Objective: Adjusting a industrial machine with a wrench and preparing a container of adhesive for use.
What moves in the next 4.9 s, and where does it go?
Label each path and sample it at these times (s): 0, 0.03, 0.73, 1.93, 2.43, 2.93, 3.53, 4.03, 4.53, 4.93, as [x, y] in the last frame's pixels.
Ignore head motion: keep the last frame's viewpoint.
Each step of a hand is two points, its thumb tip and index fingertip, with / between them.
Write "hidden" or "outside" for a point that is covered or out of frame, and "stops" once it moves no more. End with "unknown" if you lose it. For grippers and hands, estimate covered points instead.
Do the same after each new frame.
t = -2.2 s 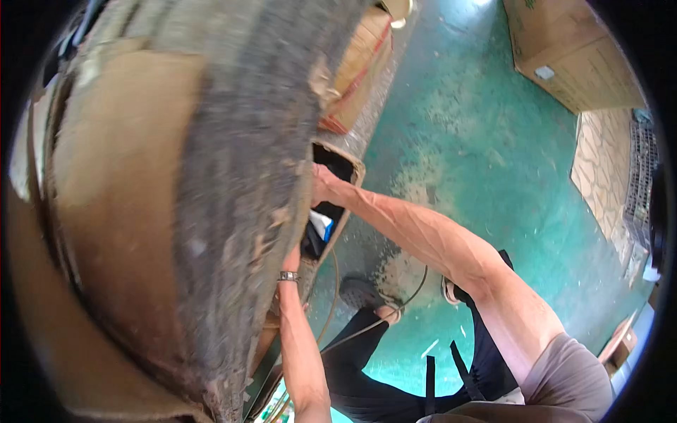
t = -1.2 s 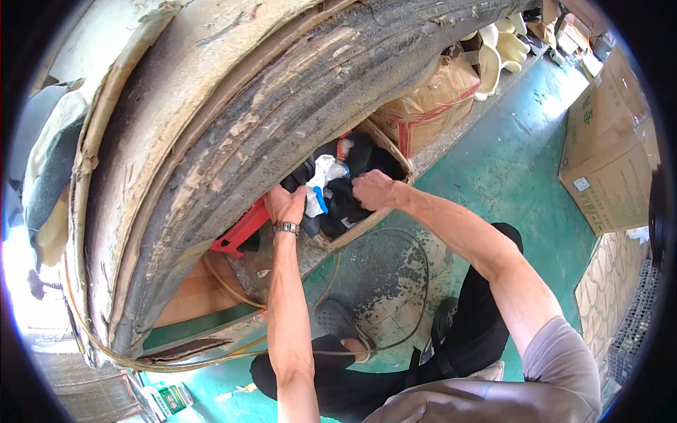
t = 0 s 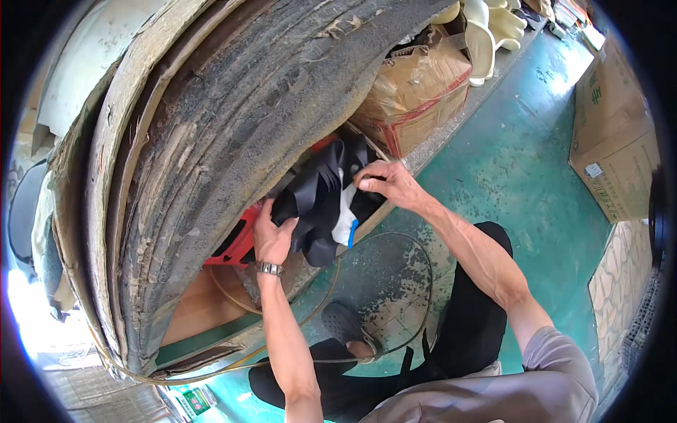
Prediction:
yellow and black pliers: [357, 175] [357, 175] [388, 140] [406, 196] hidden hidden outside outside outside outside
black fabric seat cover: [314, 199] [313, 200] [341, 192] hidden hidden hidden hidden hidden hidden hidden
flat metal blade with white handle: hidden hidden hidden hidden [101, 347] [101, 347] [101, 347] [99, 344] [102, 338] [90, 332]
left hand: [297, 218]/[281, 197] [294, 218]/[278, 198] [354, 231]/[322, 203] [322, 306]/[302, 282] unknown
right hand: [361, 183]/[361, 184] [364, 177]/[362, 178] [427, 125]/[412, 129] [422, 196]/[412, 195] unknown

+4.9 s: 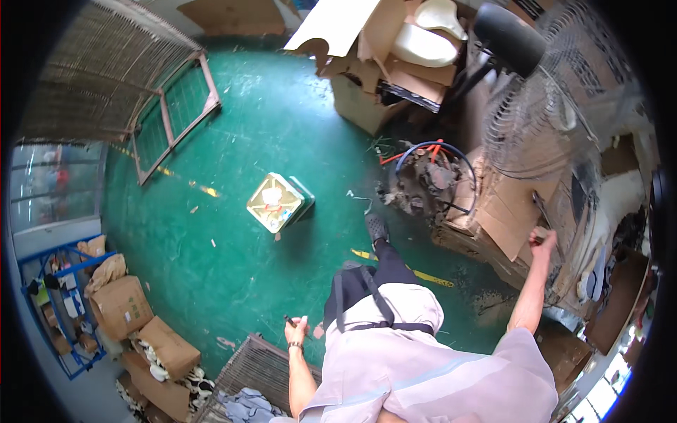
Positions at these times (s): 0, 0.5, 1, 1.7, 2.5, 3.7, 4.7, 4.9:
yellow and black pliers: [290, 321] [246, 266] [246, 202] [260, 175] [261, 176] [275, 222] [320, 257] [365, 267]
flat metal blade with white handle: [542, 217] [463, 258] [313, 246] [295, 206] [258, 190] [369, 236] [518, 214] [523, 223]
left hand: [305, 316]/[299, 318] [254, 258]/[250, 256] [256, 196]/[248, 195] [268, 167]/[258, 171] [269, 166]/[259, 172] [282, 222]/[272, 217] [325, 267]/[316, 250] [367, 280]/[364, 248]
right hand: [547, 227]/[539, 226] [454, 264]/[453, 260] [310, 258]/[312, 257] [292, 214]/[296, 210] [269, 187]/[267, 180] [358, 243]/[368, 238] [491, 236]/[503, 230] [436, 254]/[445, 238]

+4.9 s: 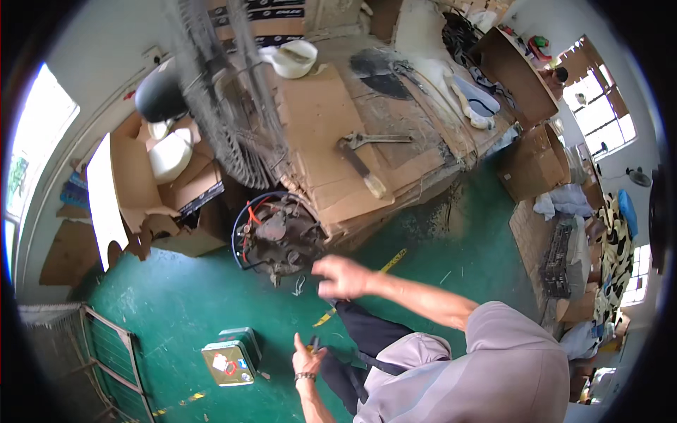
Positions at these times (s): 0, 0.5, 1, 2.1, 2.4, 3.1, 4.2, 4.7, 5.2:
yellow and black pliers: [312, 345] [405, 303] [479, 256] [467, 177] [464, 161] hidden [462, 155] stops
left hand: [325, 351]/[295, 335] [427, 318]/[404, 279] [410, 346]/[393, 342] [490, 168]/[485, 159] stops
right hand: [324, 291]/[318, 271] [431, 312]/[431, 308] [500, 252]/[492, 267] [477, 173]/[476, 183] [471, 162]/[470, 165] [467, 168]/[467, 168] [455, 157]/[455, 156] [461, 146]/[462, 145] [459, 156]/[460, 154]

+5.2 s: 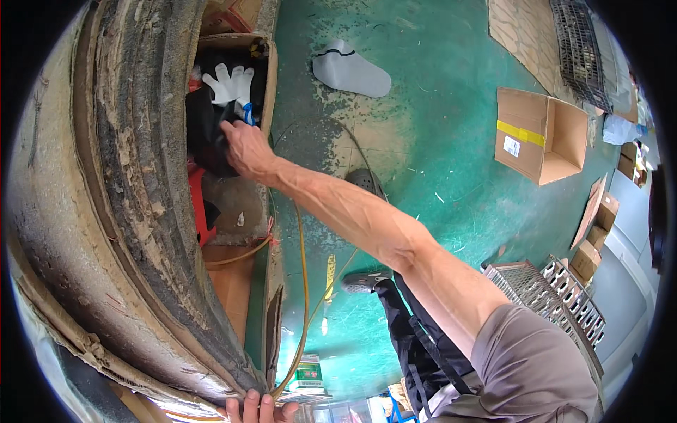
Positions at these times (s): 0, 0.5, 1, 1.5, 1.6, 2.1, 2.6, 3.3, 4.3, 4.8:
black fabric seat cover: [209, 132] [237, 115] [233, 149] [208, 184] [204, 190] [218, 209] [244, 219] [244, 219] hidden hidden
right hand: [228, 149]/[223, 133] [277, 128]/[276, 125] [257, 154]/[258, 142] [226, 245]/[214, 230] [229, 251]/[217, 237] [235, 227]/[231, 219] [269, 247]/[274, 227] [434, 283]/[436, 281] [295, 418]/[295, 410] outside/[237, 419]

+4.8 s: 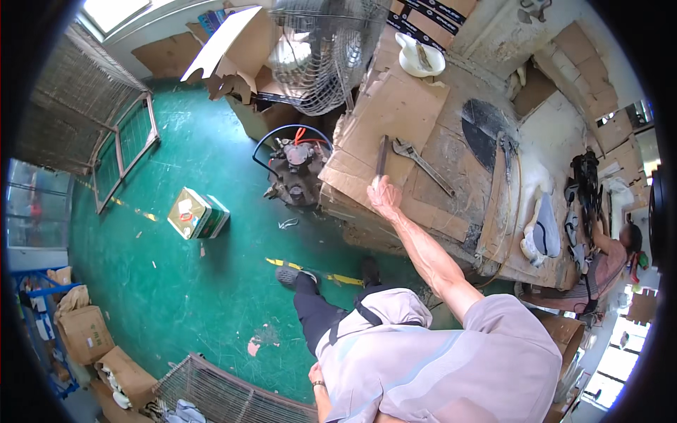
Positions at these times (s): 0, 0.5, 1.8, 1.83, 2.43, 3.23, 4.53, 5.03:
flat metal blade with white handle: [381, 169] [392, 161] hidden hidden hidden hidden hidden hidden
metal ring-pull seal: hidden hidden [191, 226] [191, 226] [191, 226] [191, 226] [187, 197] [188, 196]
left hand: [320, 361]/[320, 361] [219, 306]/[219, 304] [195, 254]/[197, 253] [194, 253]/[196, 251] [186, 240]/[199, 243] [175, 195]/[185, 199] [188, 201]/[189, 206] [190, 202]/[193, 207]
right hand: [371, 187]/[385, 183] [383, 180]/[396, 179] [202, 243]/[206, 240] [199, 243]/[203, 240] [183, 195]/[181, 185] [217, 208]/[223, 214] [189, 200]/[190, 205] [189, 200]/[191, 204]

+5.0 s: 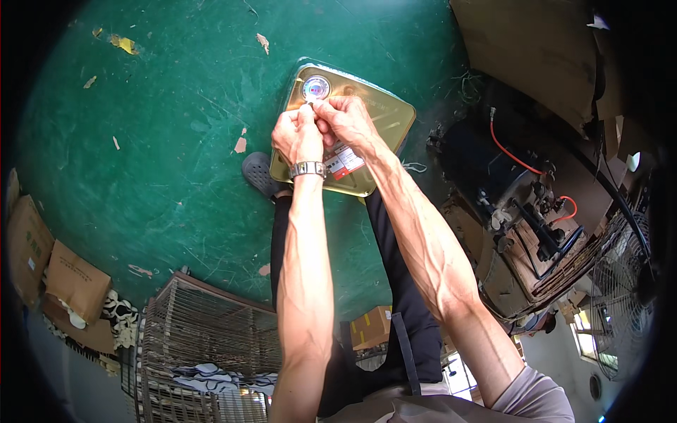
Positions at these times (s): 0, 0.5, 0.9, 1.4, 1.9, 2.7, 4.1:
square green and gold adhesive tin: [344, 129] [325, 129] [317, 132] [309, 140] stops
metal ring-pull seal: [315, 91] [314, 95] [314, 95] [314, 95] [352, 107] [355, 109] [326, 77]
left hand: [304, 102]/[305, 115] [270, 161]/[274, 154] [250, 140]/[246, 159] [316, 111]/[299, 112] [338, 117]/[331, 129] [316, 188]/[336, 183] [329, 82]/[324, 62]
right hand: [313, 101]/[314, 120] [342, 86]/[352, 84] [372, 104]/[378, 102] [363, 137]/[368, 140] [347, 116]/[347, 132] [345, 121]/[344, 131] [341, 82]/[337, 78]

